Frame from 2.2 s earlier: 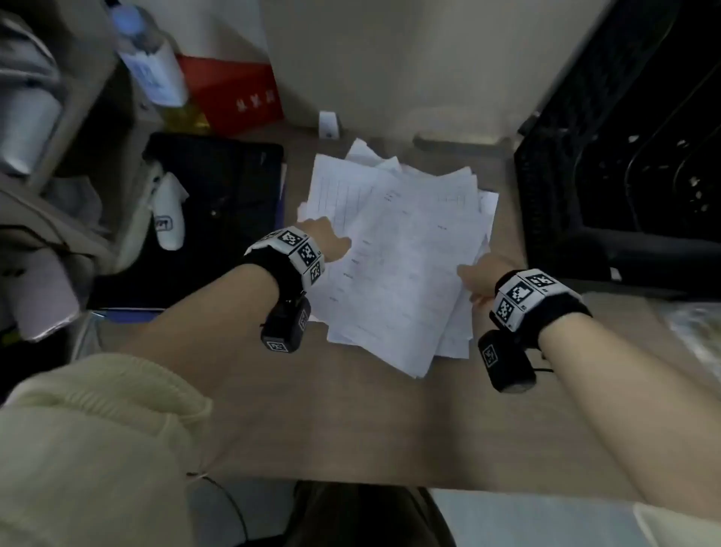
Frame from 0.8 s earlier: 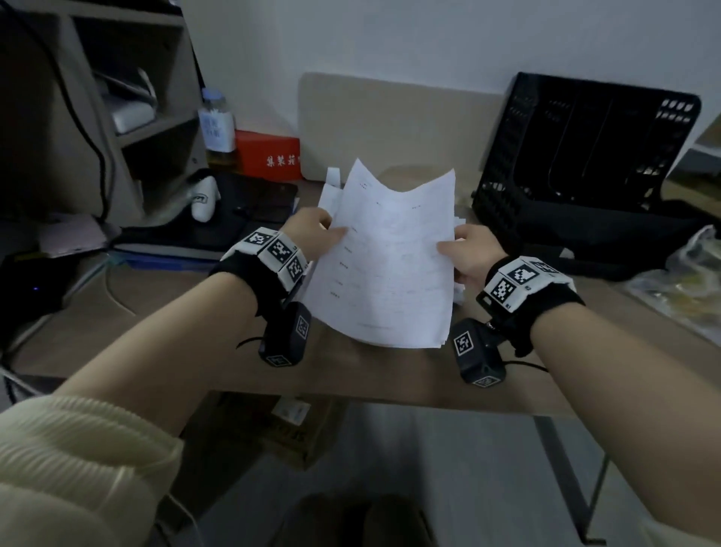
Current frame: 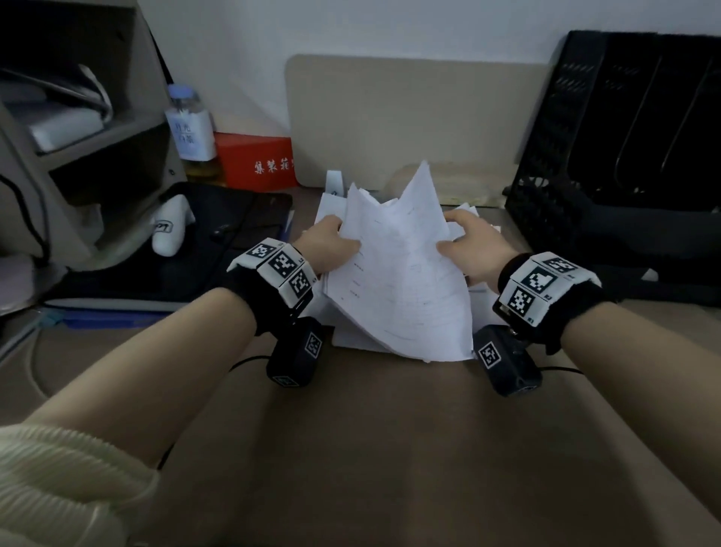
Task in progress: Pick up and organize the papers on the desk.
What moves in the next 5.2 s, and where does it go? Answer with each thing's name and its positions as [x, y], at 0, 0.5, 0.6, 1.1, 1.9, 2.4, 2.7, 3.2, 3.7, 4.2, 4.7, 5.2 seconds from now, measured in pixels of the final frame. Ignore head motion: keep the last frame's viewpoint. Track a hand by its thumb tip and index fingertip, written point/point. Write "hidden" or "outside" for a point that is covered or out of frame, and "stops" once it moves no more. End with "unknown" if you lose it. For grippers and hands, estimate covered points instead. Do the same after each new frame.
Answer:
stack of white printed papers: [400, 274] [396, 236] [396, 231] [387, 157] [391, 141] [356, 199] [359, 228] [357, 244] [346, 226] [338, 213] [331, 206] [313, 201]
paper with grid table and dark stripe: [345, 224] [345, 224] [345, 224] [345, 224] [345, 224] [345, 224] [438, 250] [434, 248] [417, 248] [418, 226] [405, 235] [460, 127]
left hand: [361, 239]/[348, 236] [357, 208]/[347, 206] [358, 208]/[349, 201] [352, 160]/[347, 140] [352, 154]/[355, 158] [319, 186]/[320, 197] [327, 217]/[318, 224] [320, 233]/[310, 238] [316, 225]/[311, 237] [308, 218]/[306, 221] [299, 215]/[304, 210] [289, 204]/[293, 200]
right hand: [440, 243]/[431, 219] [454, 213]/[433, 195] [450, 207]/[432, 188] [425, 150]/[419, 130] [424, 161]/[418, 141] [471, 217]/[477, 225] [473, 232]/[479, 235] [470, 231]/[477, 242] [451, 236]/[455, 236] [453, 231]/[439, 225] [447, 225]/[444, 227] [517, 161]/[501, 173]

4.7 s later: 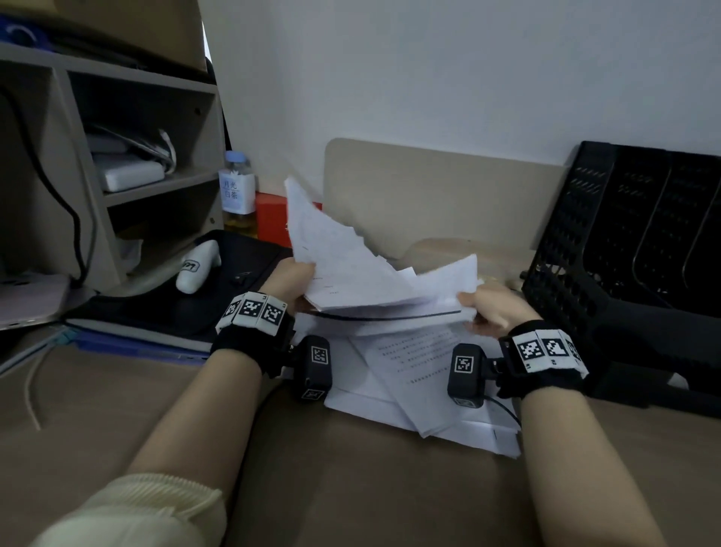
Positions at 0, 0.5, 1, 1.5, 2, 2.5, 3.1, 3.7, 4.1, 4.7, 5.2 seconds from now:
stack of white printed papers: [347, 265] [332, 258] [349, 256] [306, 232] [330, 228] [362, 229] [387, 203] [391, 221] [388, 222] [379, 291] [337, 264]
paper with grid table and dark stripe: [417, 302] [473, 206] [458, 202] [395, 229] [362, 235] [372, 231] [390, 204] [391, 221] [390, 222] [374, 299] [337, 264]
left hand: [316, 270]/[322, 266] [309, 259]/[313, 256] [322, 259]/[325, 252] [318, 233]/[330, 237] [332, 250]/[330, 238] [334, 245]/[334, 237] [341, 238]/[342, 222] [355, 271]/[354, 262] [357, 272]/[352, 265] [338, 275]/[332, 272] [319, 269]/[317, 275]
right hand: [459, 298]/[454, 299] [529, 244]/[514, 253] [503, 248]/[492, 245] [423, 263]/[422, 256] [410, 268]/[420, 264] [427, 290]/[424, 280] [438, 249]/[445, 232] [415, 254]/[414, 259] [415, 265]/[414, 272] [453, 308]/[457, 307] [447, 319]/[464, 320]

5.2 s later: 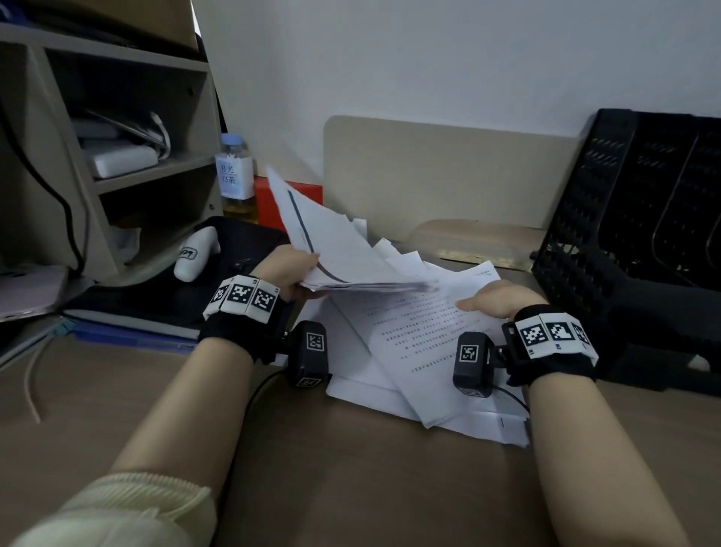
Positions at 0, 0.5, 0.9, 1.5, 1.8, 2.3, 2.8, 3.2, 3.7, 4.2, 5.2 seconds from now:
stack of white printed papers: [338, 248] [345, 246] [344, 241] [328, 207] [332, 210] [296, 207] [266, 186] [259, 182] [342, 204] [423, 179] [387, 209]
paper with grid table and dark stripe: [338, 248] [345, 246] [344, 241] [328, 207] [332, 210] [296, 207] [266, 186] [259, 182] [344, 204] hidden hidden
paper with paragraphs of text: [415, 336] [415, 336] [414, 336] [442, 255] [407, 290] [393, 277] [389, 272] [440, 250] [409, 235] [394, 259] [386, 209]
left hand: [320, 254]/[318, 260] [322, 254]/[309, 261] [320, 249]/[309, 254] [312, 224]/[305, 227] [312, 224]/[306, 225] [295, 224]/[294, 222] [272, 209]/[273, 207] [267, 206]/[271, 214] [322, 220]/[329, 231] [375, 223]/[358, 252] [356, 216]/[367, 226]
right hand: [453, 303]/[471, 303] [462, 308]/[485, 302] [469, 302]/[473, 295] [498, 265]/[488, 263] [471, 288]/[469, 266] [468, 268]/[440, 274] [429, 274]/[461, 295] [467, 258]/[474, 283] [410, 241]/[410, 259] [413, 208]/[405, 218] [426, 233]/[460, 224]

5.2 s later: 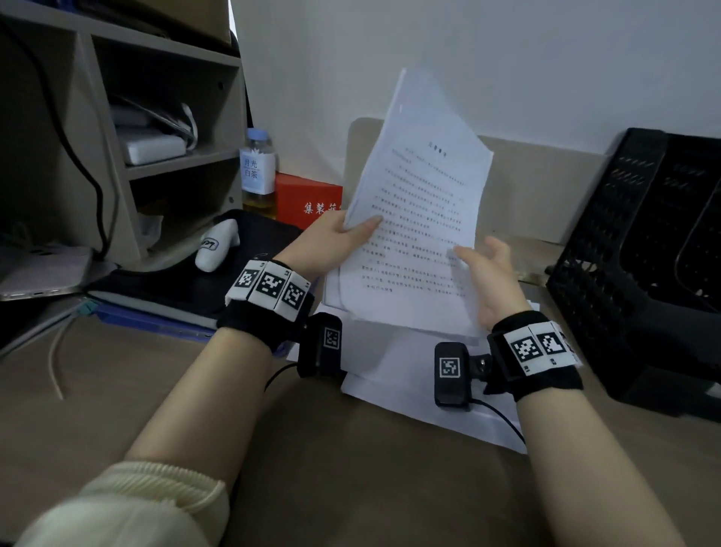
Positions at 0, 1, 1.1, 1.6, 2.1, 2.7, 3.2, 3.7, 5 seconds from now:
stack of white printed papers: [411, 214] [438, 176] [437, 180] [423, 201] [434, 194] [435, 192] [419, 183] [384, 191] [382, 186]
paper with paragraphs of text: [415, 214] [441, 176] [437, 180] [423, 201] [434, 194] [435, 192] [419, 183] [387, 191] [384, 186]
stapled contract with title page: [394, 355] [394, 355] [394, 355] [394, 355] [394, 355] [394, 355] [394, 355] [394, 355] [428, 321]
left hand: [381, 219]/[391, 229] [382, 204]/[399, 192] [385, 212]/[397, 196] [382, 273]/[376, 263] [378, 252]/[378, 248] [381, 250]/[378, 247] [370, 226]/[372, 221] [356, 219]/[358, 219] [353, 210]/[357, 206]
right hand: [448, 241]/[481, 234] [473, 229]/[486, 219] [469, 232]/[482, 222] [434, 272]/[435, 258] [432, 267]/[441, 258] [426, 270]/[433, 259] [432, 259]/[438, 238] [433, 277]/[434, 279] [379, 383]/[348, 335]

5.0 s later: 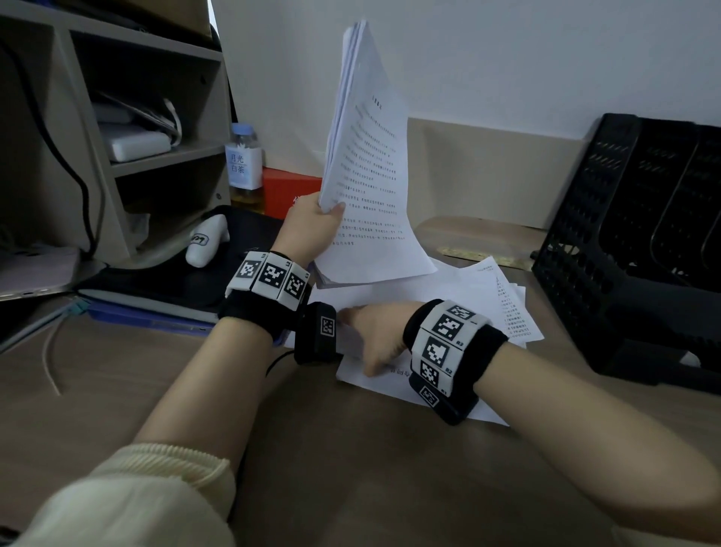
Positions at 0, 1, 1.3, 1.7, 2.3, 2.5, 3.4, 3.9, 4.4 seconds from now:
stack of white printed papers: [370, 175] [360, 170] [356, 164] [337, 147] [332, 169] [327, 181] [322, 146] [328, 153] [360, 144]
paper with paragraphs of text: [372, 175] [362, 170] [357, 164] [339, 147] [332, 169] [327, 181] [324, 140] [331, 142] [364, 113]
stapled contract with title page: [417, 295] [408, 292] [405, 283] [401, 245] [498, 168] [505, 167] [436, 196] [426, 209] [441, 213]
left hand: [342, 199]/[345, 196] [336, 198]/[338, 193] [332, 194]/[334, 188] [319, 184]/[320, 175] [307, 191]/[308, 188] [299, 199]/[303, 201] [329, 190]/[336, 189] [346, 204]/[356, 214] [365, 195]/[375, 193]
right hand: [374, 366]/[341, 323] [379, 343]/[355, 307] [383, 310]/[376, 304] [420, 255]/[418, 248] [497, 229]/[515, 216] [497, 232]/[519, 216] [427, 252]/[414, 242] [396, 246]/[387, 235] [398, 238]/[397, 229]

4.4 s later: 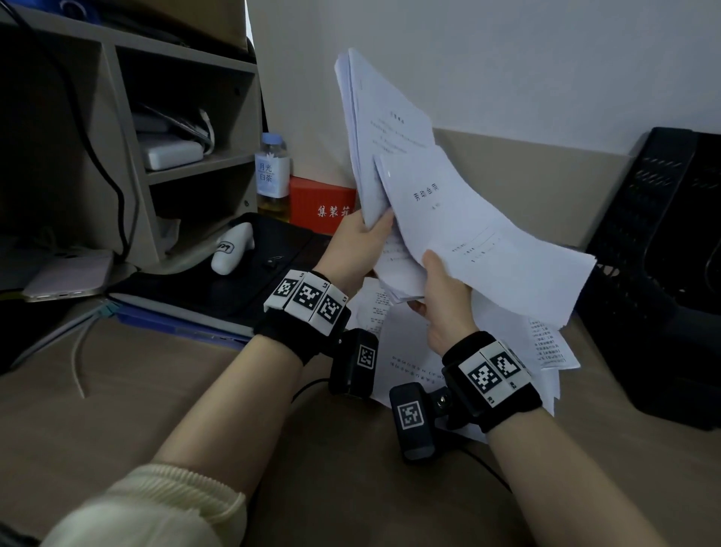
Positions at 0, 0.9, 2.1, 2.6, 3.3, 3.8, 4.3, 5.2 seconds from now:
stack of white printed papers: [389, 158] [381, 169] [388, 171] [402, 169] [425, 170] [452, 189] [444, 209] [454, 188]
stapled contract with title page: [475, 237] [407, 191] [394, 171] [406, 165] [431, 170] [454, 193] [444, 209] [454, 188]
left hand: [392, 210]/[402, 207] [372, 222]/[381, 204] [370, 197]/[374, 192] [361, 191]/[372, 190] [380, 199]/[392, 197] [404, 238]/[409, 230] [400, 268]/[398, 256] [405, 246]/[405, 237]
right hand: [424, 255]/[423, 245] [440, 245]/[438, 239] [425, 252]/[422, 285] [474, 252]/[476, 252] [471, 245]/[474, 221] [469, 246]/[480, 233] [452, 272]/[456, 261] [457, 260]/[460, 253]

